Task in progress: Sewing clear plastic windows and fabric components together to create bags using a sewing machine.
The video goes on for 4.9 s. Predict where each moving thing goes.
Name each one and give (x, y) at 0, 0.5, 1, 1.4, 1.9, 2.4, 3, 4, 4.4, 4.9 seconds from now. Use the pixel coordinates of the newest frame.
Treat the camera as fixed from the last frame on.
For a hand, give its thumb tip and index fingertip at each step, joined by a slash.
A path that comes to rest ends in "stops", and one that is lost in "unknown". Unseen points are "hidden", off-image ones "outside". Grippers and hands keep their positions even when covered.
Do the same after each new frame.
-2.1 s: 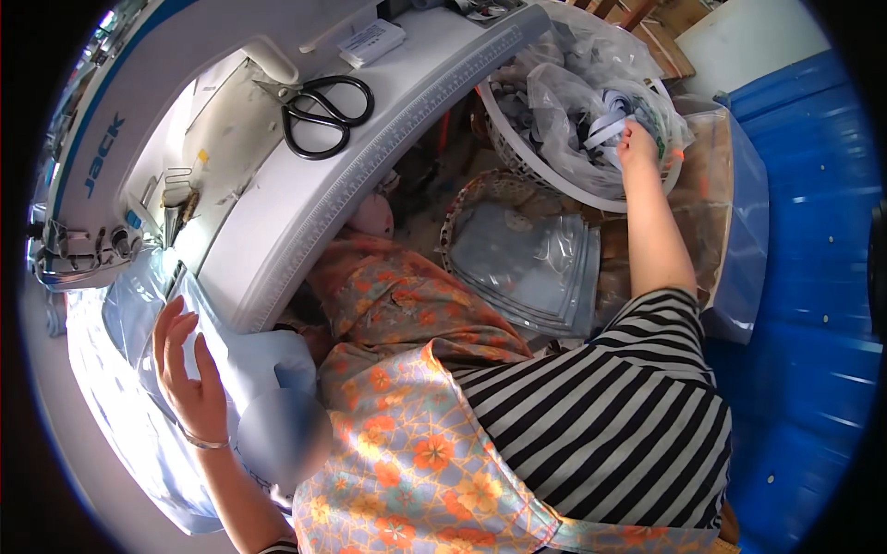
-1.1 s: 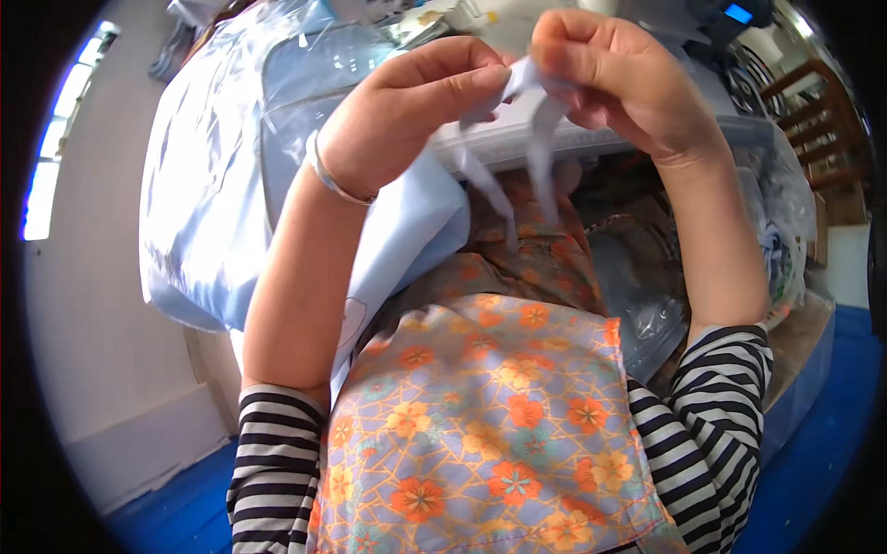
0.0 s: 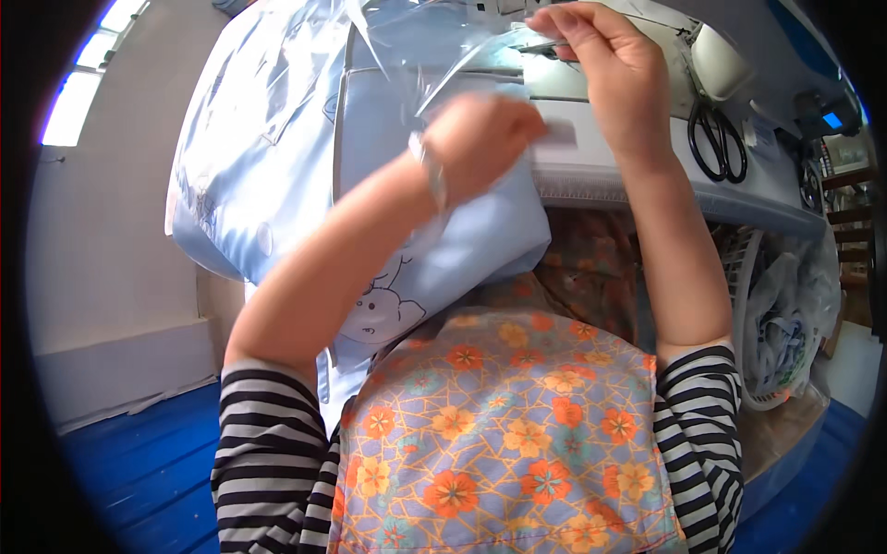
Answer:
light blue cartoon-print bag with clear plastic window: (353, 159) (357, 152) (368, 154) (371, 149) (370, 149) (374, 138) (371, 144) (372, 146) (371, 141) (368, 139)
narrow pale fabric strip: (552, 133) (510, 84) (508, 81) hidden hidden hidden hidden hidden hidden hidden
left hand: (535, 138)/(537, 136) (496, 78)/(493, 73) (471, 110)/(485, 74) (515, 103)/(522, 80) (506, 110)/(520, 82) (499, 100)/(514, 70) (500, 88)/(507, 62) (502, 84)/(510, 66) (499, 110)/(510, 77) (503, 119)/(514, 104)
right hand: (558, 33)/(543, 26) (534, 140)/(523, 131) (526, 179)/(519, 170) (520, 187)/(509, 171) (521, 215)/(525, 164) (515, 154)/(503, 131) (550, 66)/(534, 57) (571, 37)/(571, 26) (572, 81)/(566, 60) (545, 153)/(526, 138)

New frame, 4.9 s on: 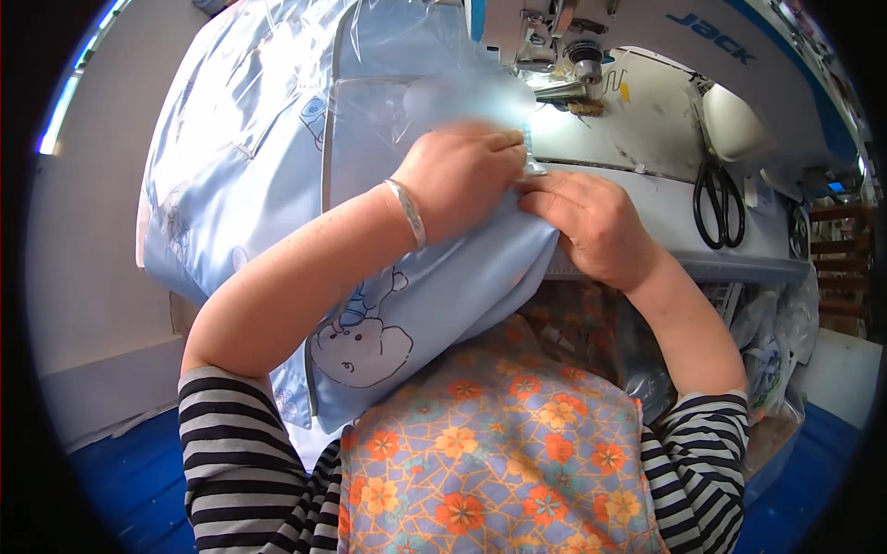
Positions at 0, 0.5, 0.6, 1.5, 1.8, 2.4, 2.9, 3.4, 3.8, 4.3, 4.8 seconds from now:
light blue cartoon-print bag with clear plastic window: (353, 187) (360, 180) (358, 184) (340, 259) (369, 297) (388, 231) (401, 198) (413, 196) (418, 200) (414, 205) (411, 206)
left hand: (504, 173)/(516, 154) (498, 147)/(515, 128) (494, 140)/(512, 121) (211, 243)/(232, 171) (174, 88)/(190, 57) (454, 143)/(445, 134) (486, 69)/(481, 47) (472, 79)/(503, 64) (452, 79)/(464, 68) (476, 69)/(514, 54) (503, 114)/(519, 108)
right hand: (548, 216)/(530, 201) (556, 175)/(535, 163) (553, 170)/(534, 157) (438, 291)/(435, 253) (567, 306)/(542, 277) (549, 140)/(540, 123) (547, 158)/(537, 140) stops

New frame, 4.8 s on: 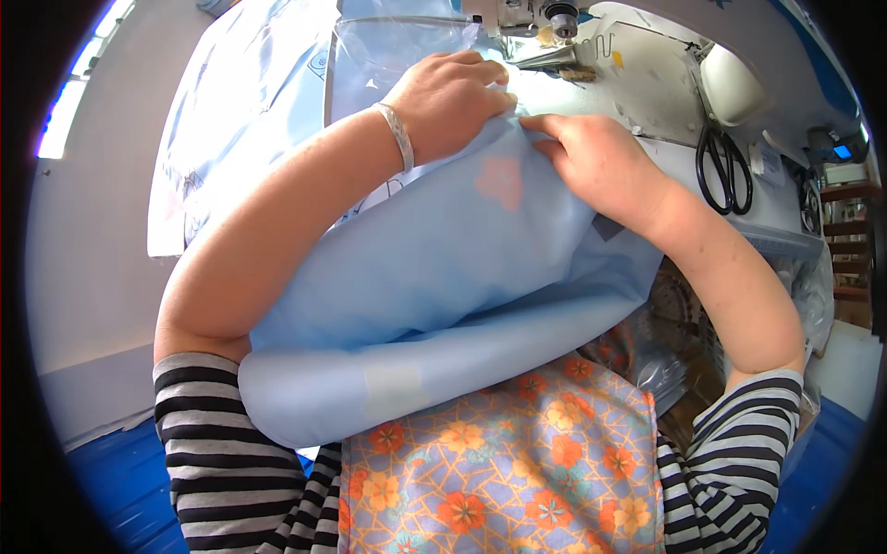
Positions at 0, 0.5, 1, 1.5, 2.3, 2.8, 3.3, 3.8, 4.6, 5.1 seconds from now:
light blue cartoon-print bag with clear plastic window: (409, 215) (409, 208) (422, 227) (407, 232) (404, 222) (392, 230) (394, 229) (384, 240) (386, 232) (363, 234)
left hand: (491, 105)/(507, 96) (482, 90)/(494, 89) (480, 91)/(491, 74) (459, 68)/(476, 56) (437, 73)/(466, 56) (449, 108)/(472, 90) (478, 117)/(483, 114) (477, 114)/(487, 107) (475, 106)/(485, 103) (471, 122)/(478, 118)
right hand: (548, 143)/(532, 124) (531, 123)/(518, 104) (537, 137)/(523, 113) (526, 127)/(508, 106) (507, 138)/(500, 121) (505, 143)/(502, 131) (514, 150)/(503, 133) (517, 135)/(507, 121) (497, 131)/(493, 129) (492, 160)/(504, 157)

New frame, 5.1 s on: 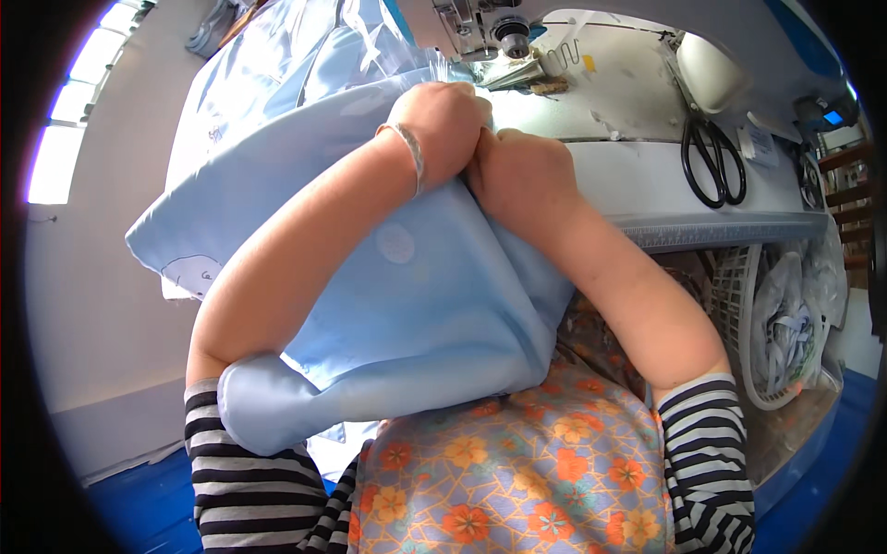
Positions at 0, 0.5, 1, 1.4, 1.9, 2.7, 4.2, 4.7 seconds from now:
light blue cartoon-print bag with clear plastic window: (360, 222) (360, 213) (366, 220) (345, 186) (349, 154) (295, 178) (324, 226) (334, 227)
left hand: (460, 123)/(467, 121) (400, 200)/(401, 149) (316, 158)/(304, 120) (313, 134)/(307, 102) outside (208, 325)/(230, 318) (267, 205)/(269, 180) (321, 318)/(320, 239)
right hand: (476, 154)/(489, 152) (490, 142)/(493, 120) (515, 302)/(504, 265) (440, 335)/(436, 323) (387, 116)/(358, 61) (404, 177)/(383, 150) (520, 154)/(518, 138) (524, 187)/(513, 148)

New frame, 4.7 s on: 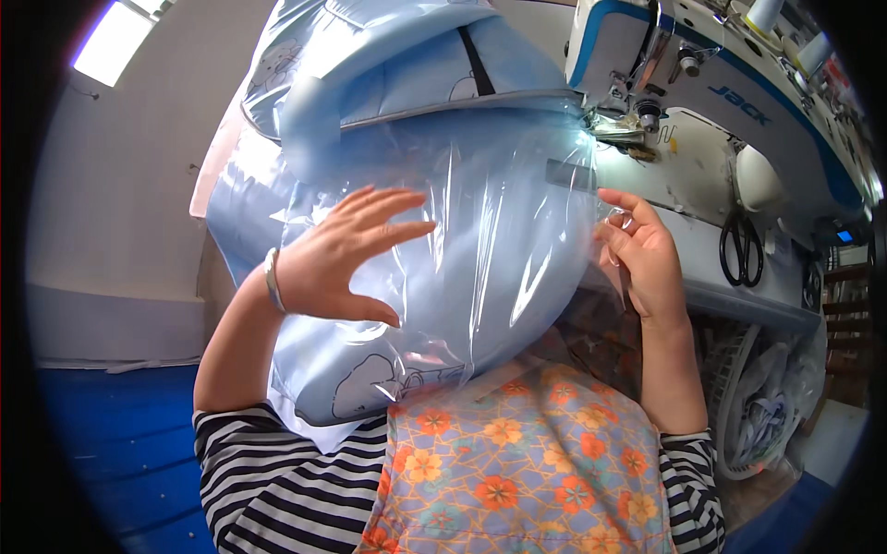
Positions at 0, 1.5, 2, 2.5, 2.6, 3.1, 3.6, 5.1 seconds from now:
light blue cartoon-print bag with clear plastic window: (423, 208) (445, 210) (443, 193) (437, 188) (440, 197) (431, 235) (461, 233) (484, 218)
left hand: (388, 288)/(416, 213) (559, 199)/(562, 190) (558, 192)/(561, 191) (560, 179)/(562, 179) (563, 172)/(561, 172) (573, 155)/(561, 149) (583, 169)/(563, 146) (559, 154)/(559, 149)
right hand: (602, 227)/(600, 193) (578, 253)/(562, 232) (590, 219)/(577, 197) (585, 209)/(573, 186) (591, 188)/(586, 168) (543, 189)/(516, 182) (620, 203)/(626, 209) (633, 171)/(596, 160)

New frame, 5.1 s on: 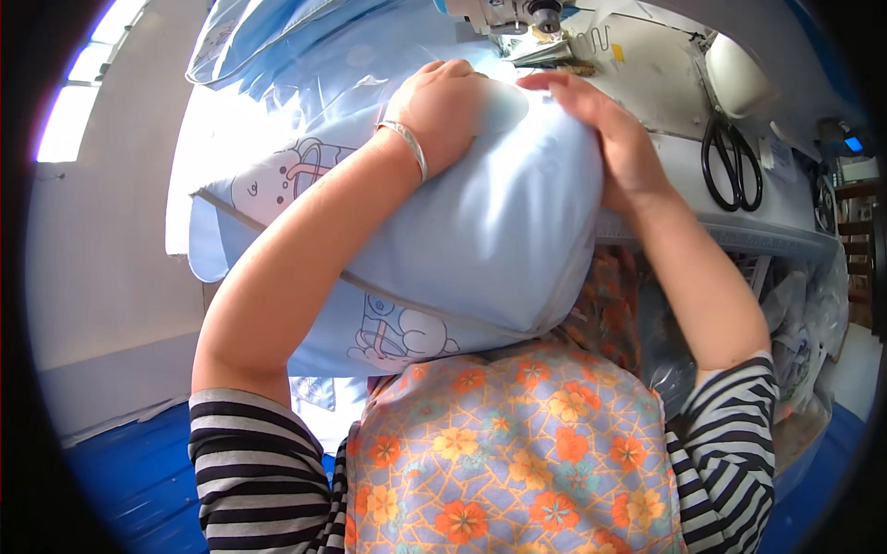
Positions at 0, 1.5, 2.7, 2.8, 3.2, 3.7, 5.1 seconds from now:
light blue cartoon-print bag with clear plastic window: (402, 194) (436, 208) (427, 192) (423, 192) (423, 194) (419, 192) (418, 182)
left hand: (478, 97)/(481, 92) (483, 101)/(490, 96) (499, 103)/(513, 84) (495, 99)/(509, 82) (457, 80)/(472, 64) (467, 87)/(485, 77) (493, 106)/(490, 104)
right hand: (559, 95)/(514, 93) (550, 94)/(548, 80) (538, 131)/(526, 116) (533, 125)/(521, 110) (535, 128)/(519, 109) (534, 128)/(512, 104) (530, 130)/(516, 112)

